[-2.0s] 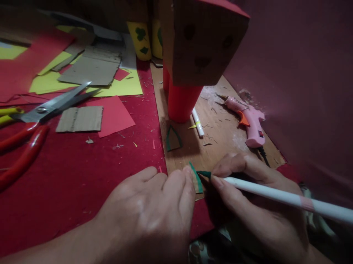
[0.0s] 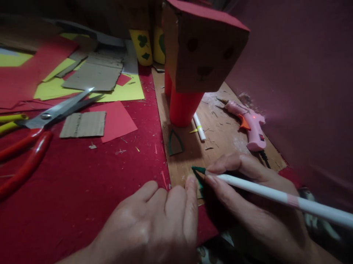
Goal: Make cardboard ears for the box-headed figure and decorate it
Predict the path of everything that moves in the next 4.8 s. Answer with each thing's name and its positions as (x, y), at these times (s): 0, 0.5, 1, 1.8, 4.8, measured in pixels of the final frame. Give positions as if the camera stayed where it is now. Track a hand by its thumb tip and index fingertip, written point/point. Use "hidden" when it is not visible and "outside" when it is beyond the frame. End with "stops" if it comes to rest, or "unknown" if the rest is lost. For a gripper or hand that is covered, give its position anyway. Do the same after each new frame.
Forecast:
left hand: (183, 197)/(191, 181) (184, 198)/(191, 184) (186, 206)/(191, 187) (189, 204)/(191, 193) unknown

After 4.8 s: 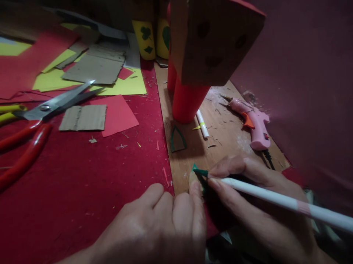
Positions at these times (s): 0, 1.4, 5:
white marker with green tip: (287, 202) (285, 204) (286, 214)
right hand: (210, 178)/(212, 185) (209, 179)/(212, 187) (217, 181)/(228, 196)

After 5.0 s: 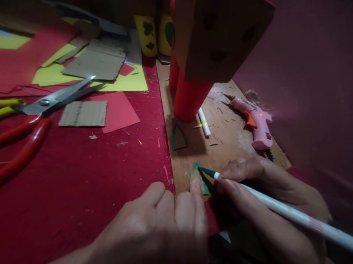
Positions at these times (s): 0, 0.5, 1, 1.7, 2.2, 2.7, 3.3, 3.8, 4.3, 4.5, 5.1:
white marker with green tip: (290, 213) (286, 211) (287, 213) (288, 214) (292, 216) (297, 216) (292, 214) (297, 221) (286, 219) stops
left hand: (186, 206)/(196, 181) (183, 210)/(196, 184) (182, 208)/(196, 186) (184, 203)/(195, 183) (186, 204)/(196, 182) (185, 206)/(194, 184) (190, 212)/(196, 189) (188, 208)/(196, 190) (187, 210)/(193, 194) (189, 207)/(196, 192) (189, 208)/(194, 194)
right hand: (219, 180)/(230, 195) (216, 180)/(226, 194) (219, 179)/(231, 197) (217, 181)/(230, 198) (222, 186)/(235, 205) (229, 183)/(228, 181) (221, 185)/(221, 184) (226, 188)/(230, 199) (215, 187)/(220, 196) (214, 192)/(222, 205) (214, 194)/(221, 206)

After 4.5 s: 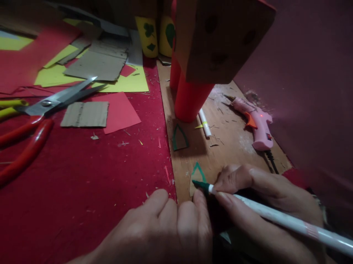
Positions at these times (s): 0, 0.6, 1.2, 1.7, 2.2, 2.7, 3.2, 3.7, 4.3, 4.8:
white marker with green tip: (289, 222) (287, 222) (286, 222) (286, 217) (285, 216) (285, 220) (283, 216) (285, 218) (286, 216) (286, 215)
right hand: (215, 193)/(223, 206) (214, 195)/(222, 206) (214, 195)/(222, 204) (214, 190)/(221, 203) (214, 186)/(220, 200) (214, 193)/(219, 204) (213, 186)/(221, 197) (215, 188)/(222, 202) (214, 185)/(220, 202) (213, 185)/(223, 203)

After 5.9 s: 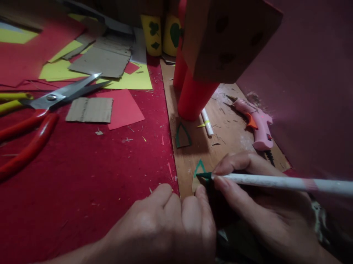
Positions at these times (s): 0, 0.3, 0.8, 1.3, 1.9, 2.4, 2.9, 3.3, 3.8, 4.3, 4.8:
white marker with green tip: (290, 183) (286, 180) (286, 178) (288, 181) (289, 186) (288, 182) (289, 185) (289, 186) (289, 189) (290, 189) (290, 194)
right hand: (214, 174)/(218, 180) (214, 173)/(217, 180) (214, 170)/(219, 179) (216, 171)/(220, 179) (213, 175)/(218, 181) (216, 169)/(220, 177) (216, 172)/(220, 180) (215, 173)/(218, 181) (215, 175)/(218, 181) (213, 178)/(216, 186) (213, 181)/(215, 189)

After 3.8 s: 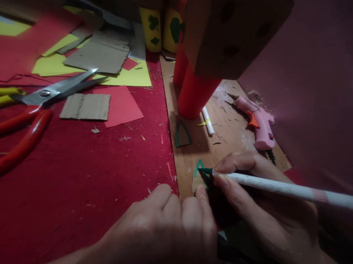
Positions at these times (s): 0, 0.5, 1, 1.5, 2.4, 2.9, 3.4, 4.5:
white marker with green tip: (295, 191) (295, 190) (295, 196) (312, 191) (307, 189) (307, 184) hidden (292, 194)
small white marker cap: hidden hidden hidden hidden hidden (169, 153) (183, 169) (183, 185)
right hand: (216, 175)/(219, 182) (214, 179)/(217, 187) (214, 181)/(216, 189) (229, 173)/(229, 174) (243, 163)/(238, 163) (253, 160)/(243, 165) (276, 176)/(276, 183) unknown

